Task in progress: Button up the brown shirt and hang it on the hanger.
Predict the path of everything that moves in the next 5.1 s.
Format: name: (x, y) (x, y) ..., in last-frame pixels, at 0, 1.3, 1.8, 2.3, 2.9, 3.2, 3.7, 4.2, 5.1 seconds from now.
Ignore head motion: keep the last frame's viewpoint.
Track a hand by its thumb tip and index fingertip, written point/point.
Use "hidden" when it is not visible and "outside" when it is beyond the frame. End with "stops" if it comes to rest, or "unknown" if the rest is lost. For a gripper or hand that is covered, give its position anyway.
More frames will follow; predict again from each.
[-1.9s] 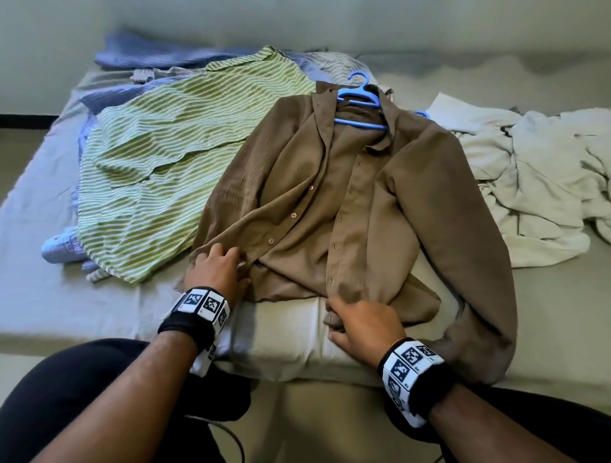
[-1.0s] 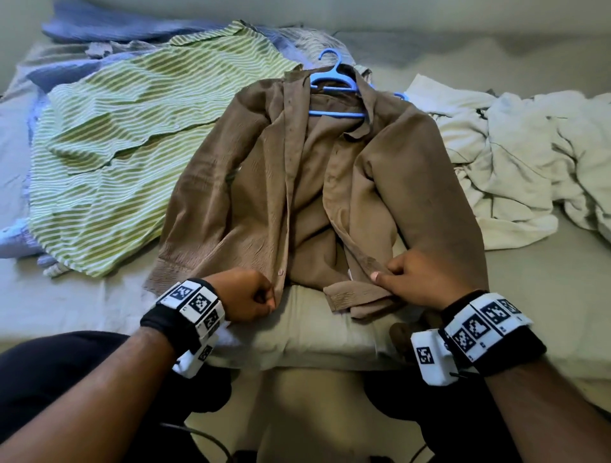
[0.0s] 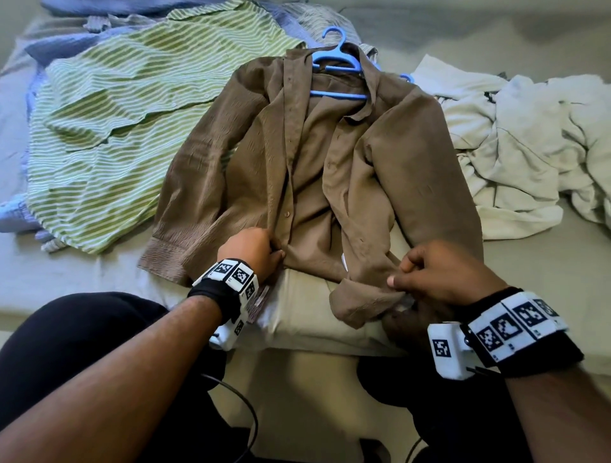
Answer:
brown button-up shirt: (323, 177) (317, 177) (315, 177) (314, 176) (314, 176) (318, 183) (322, 191) (327, 189) (329, 191)
left hand: (284, 251)/(279, 251) (294, 235)/(288, 240) (288, 229)/(287, 234) (281, 225)/(284, 227) (294, 243)/(293, 247) (296, 291)/(291, 292) (306, 248)/(291, 255) (322, 250)/(316, 250) (327, 245)/(323, 247)
right hand: (390, 282)/(402, 286) (302, 238)/(300, 234) (301, 232)/(300, 228) (295, 234)/(296, 227) (310, 215)/(320, 231) (311, 268)/(331, 265) (328, 279)/(346, 280) (338, 276)/(360, 280) (348, 258)/(366, 264)

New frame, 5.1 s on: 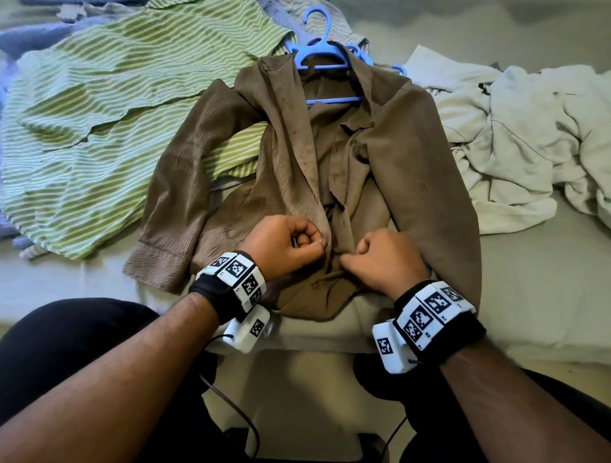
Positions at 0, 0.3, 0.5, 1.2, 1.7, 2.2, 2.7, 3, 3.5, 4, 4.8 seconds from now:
left hand: (322, 245)/(317, 247) (312, 251)/(307, 251) (309, 248)/(307, 249) (306, 235)/(304, 238) (304, 233)/(307, 234) (303, 234)/(306, 242) (310, 266)/(305, 268) (314, 293)/(310, 295) (322, 238)/(320, 239) (330, 227)/(329, 235) (316, 226)/(316, 236)
right hand: (344, 258)/(362, 264) (325, 250)/(339, 255) (315, 249)/(327, 255) (319, 238)/(315, 236) (315, 234)/(316, 227) (317, 238)/(313, 238) (326, 233)/(329, 239) (327, 268)/(324, 260) (332, 263)/(343, 268) (340, 257)/(349, 262) (326, 229)/(330, 230)

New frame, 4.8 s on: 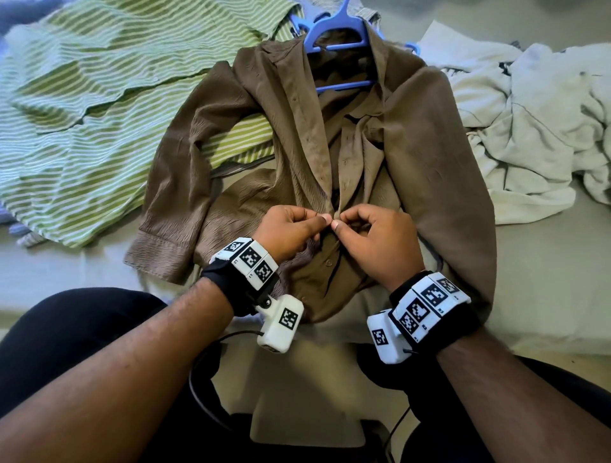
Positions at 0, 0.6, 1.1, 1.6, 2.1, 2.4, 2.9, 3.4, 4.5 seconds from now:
brown button-up shirt: (332, 181) (333, 181) (332, 182) (331, 178) (331, 176) (330, 177) (331, 185) (334, 199) (332, 198)
blue plastic hanger: (336, 35) (336, 35) (336, 35) (336, 35) (336, 35) (336, 35) (350, 63) (349, 149) (350, 153)
left hand: (325, 215)/(324, 226) (324, 209)/(323, 222) (321, 212)/(323, 223) (318, 207)/(324, 211) (310, 204)/(317, 208) (309, 200)/(317, 205) (324, 268)/(320, 264) (325, 239)/(306, 242) (328, 246)/(326, 254)
right hand: (336, 219)/(340, 220) (337, 217)/(338, 214) (337, 216)/(334, 210) (332, 212)/(334, 202) (325, 210)/(332, 201) (329, 207)/(331, 196) (329, 244)/(340, 237) (337, 257)/(348, 262) (331, 241)/(342, 245)

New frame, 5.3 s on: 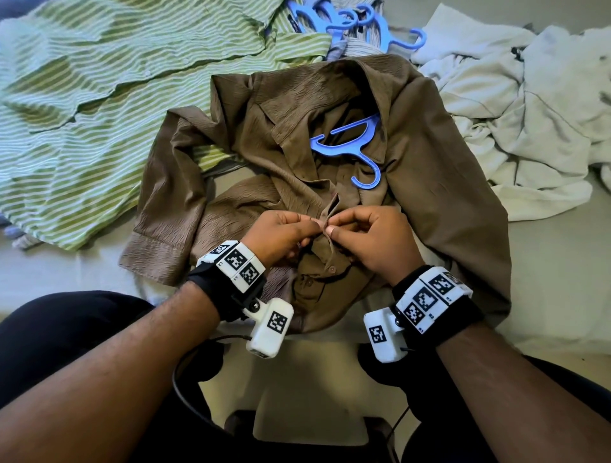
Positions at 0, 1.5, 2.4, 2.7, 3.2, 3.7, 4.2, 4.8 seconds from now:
left hand: (319, 224)/(323, 230) (331, 259)/(325, 260) (341, 223)/(336, 232) (340, 219)/(338, 224) (336, 214)/(335, 220) (334, 214)/(333, 220) (332, 213)/(330, 221) (333, 209)/(332, 218)
right hand: (330, 230)/(331, 224) (341, 243)/(351, 242) (356, 239)/(358, 237) (348, 220)/(353, 221) (345, 225)/(346, 217) (345, 227)/(347, 213) (347, 227)/(342, 217) (344, 217)/(344, 212)

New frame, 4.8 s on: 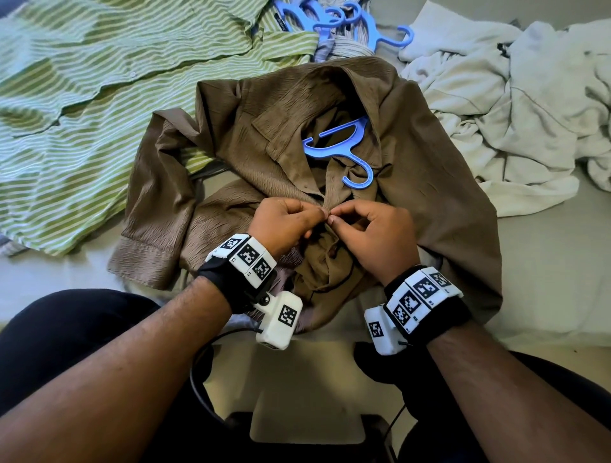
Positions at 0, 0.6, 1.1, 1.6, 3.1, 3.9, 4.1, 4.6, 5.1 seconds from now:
brown button-up shirt: (321, 195) (322, 194) (322, 210) stops
blue plastic hanger: (340, 147) (340, 147) (346, 174) stops
left hand: (322, 208)/(321, 218) (322, 208)/(326, 212) (337, 266)/(329, 268) (311, 231)/(317, 229) (331, 212)/(332, 221) (332, 215)/(332, 224) stops
right hand: (333, 217)/(333, 211) (339, 211)/(337, 209) (332, 231)/(348, 219) (360, 231)/(366, 232) (338, 223)/(343, 218) (339, 221)/(342, 216) (342, 224)/(343, 225) (341, 226)/(342, 225) (346, 224)/(341, 223)

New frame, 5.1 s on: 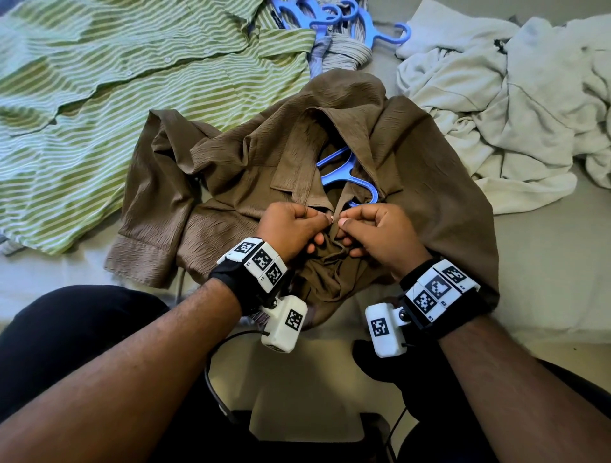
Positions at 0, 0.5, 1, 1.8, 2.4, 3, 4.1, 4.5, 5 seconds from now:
blue plastic hanger: (341, 172) (341, 172) (341, 172) (346, 177) (343, 185) (339, 186) (344, 183) stops
left hand: (330, 215)/(327, 223) (326, 209)/(327, 229) (324, 210)/(328, 217) (343, 249)/(330, 259) (311, 211)/(309, 231) (319, 184)/(305, 197) (333, 204)/(331, 201) (338, 208)/(337, 208) (338, 207)/(339, 213)
right hand: (342, 221)/(337, 220) (335, 219)/(336, 212) (337, 212)/(340, 210) (357, 211)/(367, 219) (353, 211)/(355, 204) (359, 196)/(363, 205) (350, 215)/(348, 210) (349, 218)/(349, 211) (348, 215)/(345, 206)

